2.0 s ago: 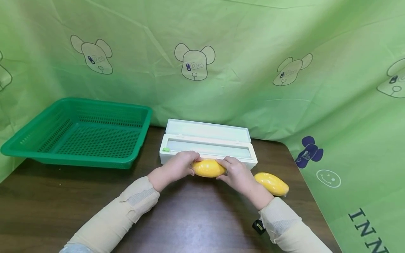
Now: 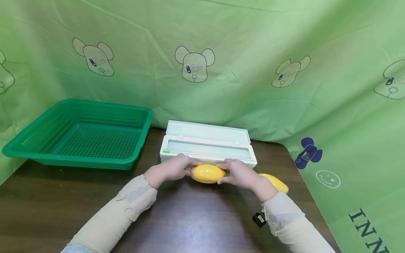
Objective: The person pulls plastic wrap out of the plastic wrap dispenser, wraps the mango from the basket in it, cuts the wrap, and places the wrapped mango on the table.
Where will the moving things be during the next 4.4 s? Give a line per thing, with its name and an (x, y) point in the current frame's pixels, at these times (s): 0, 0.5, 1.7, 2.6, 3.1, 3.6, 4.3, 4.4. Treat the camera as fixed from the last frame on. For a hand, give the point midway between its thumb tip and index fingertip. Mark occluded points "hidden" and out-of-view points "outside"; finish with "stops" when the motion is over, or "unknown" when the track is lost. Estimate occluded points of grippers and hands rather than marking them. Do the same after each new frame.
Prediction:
yellow mango: (208, 174) (207, 174) (211, 168) (210, 165) (209, 162) (210, 163) (209, 168) (209, 169)
clear plastic wrap sheet: (208, 169) (207, 170) (211, 166) (210, 163) (209, 161) (210, 162) (209, 166) (209, 167)
left hand: (200, 171) (200, 168) (206, 171) (208, 166) (205, 164) (206, 166) (205, 171) (205, 172)
right hand: (220, 177) (221, 177) (223, 165) (222, 166) (221, 165) (223, 165) (221, 171) (221, 172)

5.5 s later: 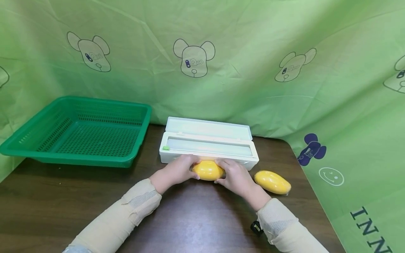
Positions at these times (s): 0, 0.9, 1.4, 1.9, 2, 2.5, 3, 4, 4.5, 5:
yellow mango: (208, 170) (208, 170) (209, 172) (208, 172) (208, 172) (208, 171) (208, 172) (207, 174) (207, 178) (206, 182)
clear plastic wrap sheet: (208, 167) (208, 166) (209, 168) (208, 169) (208, 169) (209, 167) (208, 168) (205, 171) (206, 176) (204, 181)
left hand: (204, 174) (205, 173) (202, 176) (202, 174) (202, 174) (202, 175) (202, 176) (178, 144) (173, 145) (173, 146)
right hand: (219, 173) (220, 174) (222, 177) (223, 175) (223, 175) (223, 175) (223, 176) (222, 180) stops

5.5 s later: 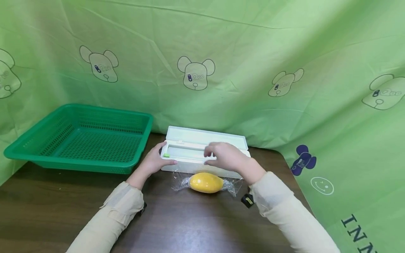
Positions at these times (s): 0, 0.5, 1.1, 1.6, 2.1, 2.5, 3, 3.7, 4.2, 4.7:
green slide cutter of the wrap dispenser: (166, 155) (166, 155) (168, 155) (174, 156) (185, 156) (198, 158) (209, 159) (235, 165) (249, 167) (250, 166)
right hand: (208, 163) (173, 154) (172, 158) (179, 158) (190, 160) (203, 161) (215, 162) (242, 168) (255, 169) (258, 169)

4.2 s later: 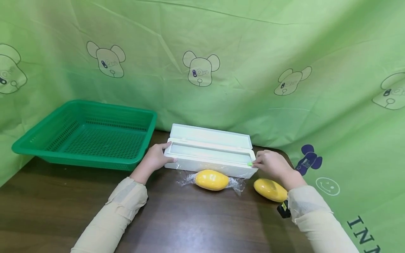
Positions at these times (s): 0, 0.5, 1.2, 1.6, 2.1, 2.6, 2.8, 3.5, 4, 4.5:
yellow mango: (212, 180) (212, 180) (212, 180) (212, 180) (209, 170) (210, 169) (210, 169) (211, 169) (210, 172) (208, 174)
left hand: (175, 151) (175, 148) (174, 149) (183, 156) (208, 178) stops
right hand: (257, 167) (260, 166) (231, 164) (232, 167) (232, 169) (231, 174) (228, 179) (226, 188) (227, 193) (220, 182)

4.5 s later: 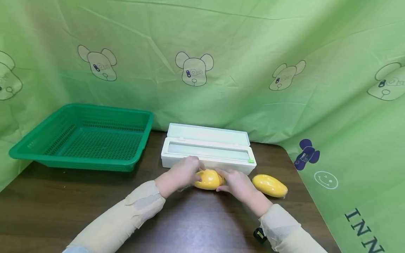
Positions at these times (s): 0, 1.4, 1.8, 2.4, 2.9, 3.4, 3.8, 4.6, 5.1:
yellow mango: (208, 180) (209, 182) (209, 181) (209, 180) (209, 181) (210, 173) (210, 169) (199, 175) (200, 175)
clear plastic wrap sheet: (208, 180) (208, 182) (209, 181) (209, 180) (209, 181) (210, 173) (210, 169) (199, 175) (201, 175)
left hand: (206, 177) (192, 183) (194, 186) (195, 186) (202, 185) (203, 175) (205, 168) (198, 163) (202, 164)
right hand: (220, 180) (221, 184) (220, 184) (221, 175) (225, 171) (228, 165) (225, 157) (215, 164) (215, 162)

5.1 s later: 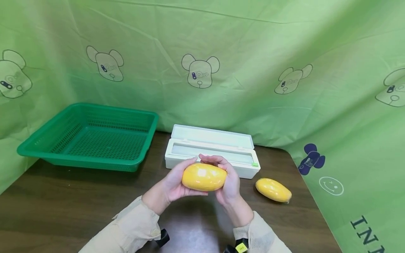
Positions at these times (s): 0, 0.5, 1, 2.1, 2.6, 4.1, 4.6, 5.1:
yellow mango: (204, 177) (204, 183) (204, 188) (202, 184) (201, 188) (203, 184) (203, 185) (205, 186)
clear plastic wrap sheet: (204, 177) (204, 183) (204, 188) (202, 184) (201, 188) (203, 184) (203, 185) (205, 186)
left hand: (206, 165) (208, 177) (207, 185) (208, 181) (207, 186) (208, 175) (207, 182) (206, 180)
right hand: (219, 164) (222, 175) (223, 178) (213, 165) (210, 168) (218, 173) (216, 172) (219, 174)

